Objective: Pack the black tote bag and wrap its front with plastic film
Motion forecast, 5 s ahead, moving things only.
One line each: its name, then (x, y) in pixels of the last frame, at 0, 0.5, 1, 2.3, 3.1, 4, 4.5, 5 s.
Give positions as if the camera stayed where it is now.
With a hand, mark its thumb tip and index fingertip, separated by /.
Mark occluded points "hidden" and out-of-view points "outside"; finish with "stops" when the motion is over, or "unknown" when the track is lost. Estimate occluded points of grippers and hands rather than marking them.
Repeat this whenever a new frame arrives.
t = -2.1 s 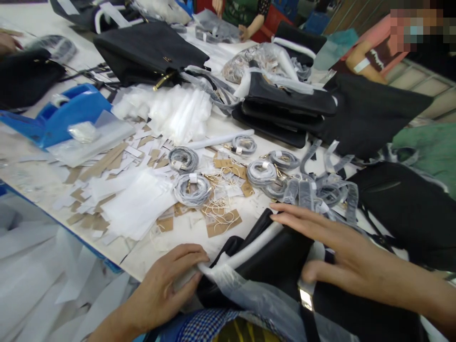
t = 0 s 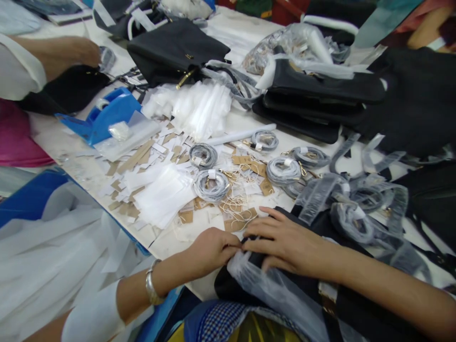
black tote bag with film-wrapped handles folded across its front: (328, 285) outside outside outside outside outside outside outside
left hand: (237, 251)/(240, 258) (253, 260)/(256, 232) (268, 296)/(287, 283) (252, 300)/(264, 283) (258, 290)/(266, 261) outside outside outside
right hand: (260, 271)/(244, 253) (304, 271)/(287, 239) outside outside outside outside outside outside

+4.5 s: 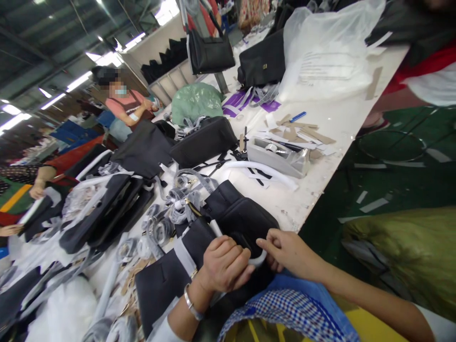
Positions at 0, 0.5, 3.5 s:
left hand: (250, 264)/(250, 254) (247, 266)/(249, 256) (244, 238)/(245, 236)
right hand: (255, 239)/(267, 249) (254, 251)/(259, 241) (258, 271)/(253, 244)

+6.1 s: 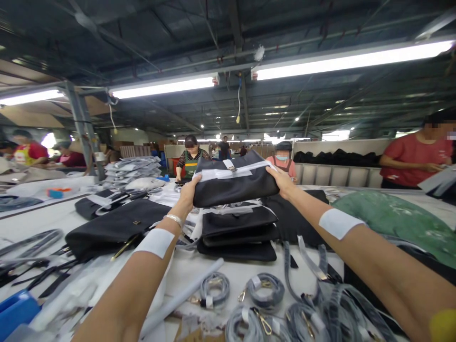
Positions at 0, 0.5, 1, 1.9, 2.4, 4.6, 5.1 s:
black tote bag with film-wrapped handles folded across its front: (234, 181) (235, 213) stops
right hand: (266, 169)/(265, 167) (262, 203)/(263, 204) (284, 220)/(281, 212) unknown

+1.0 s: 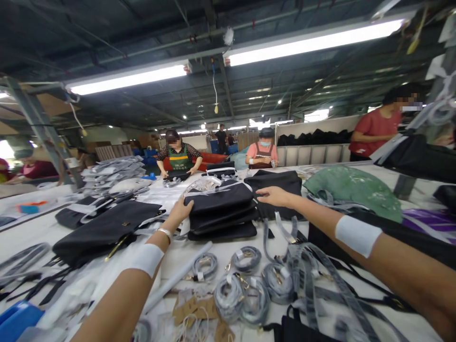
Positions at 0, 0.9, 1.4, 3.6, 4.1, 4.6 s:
black tote bag with gold clasp: (306, 329) outside outside outside outside outside
left hand: (194, 201)/(186, 194) outside outside unknown

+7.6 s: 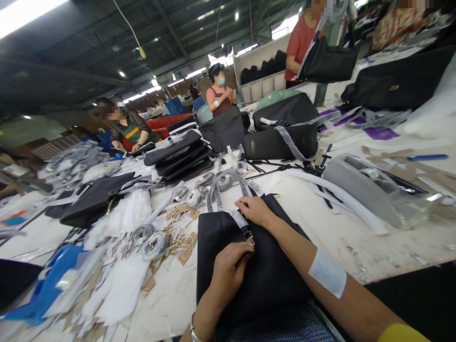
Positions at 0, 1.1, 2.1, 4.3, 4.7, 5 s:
black tote bag with gold clasp: (253, 264) (251, 260) (254, 263) (238, 239) (251, 241) (250, 249)
left hand: (247, 254)/(255, 252) (226, 201)/(228, 198) (228, 222)/(229, 220) (199, 261)/(210, 252) (207, 221)/(216, 211) (201, 229)/(193, 214)
right hand: (236, 202)/(239, 212) (233, 209)/(234, 211) (240, 228)/(230, 228) unknown

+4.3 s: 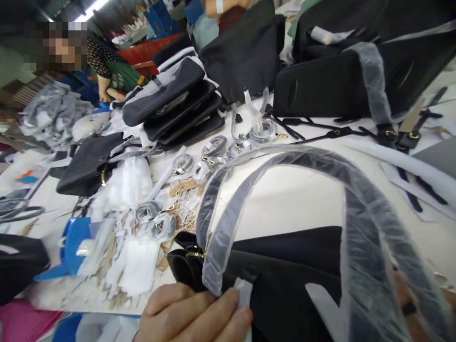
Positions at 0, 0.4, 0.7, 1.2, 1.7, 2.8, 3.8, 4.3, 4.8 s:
black tote bag with gold clasp: (285, 290) (308, 292) (286, 268) (281, 277) (270, 272) (272, 268) (252, 277) (261, 269) (260, 272)
left hand: (221, 324)/(240, 316) (233, 268)/(249, 245) (214, 231)/(202, 206) (212, 250)/(215, 240) (209, 243)/(210, 241) (220, 242)/(231, 222) (234, 234)/(233, 214) (252, 212)/(264, 210) (245, 205)/(260, 200)

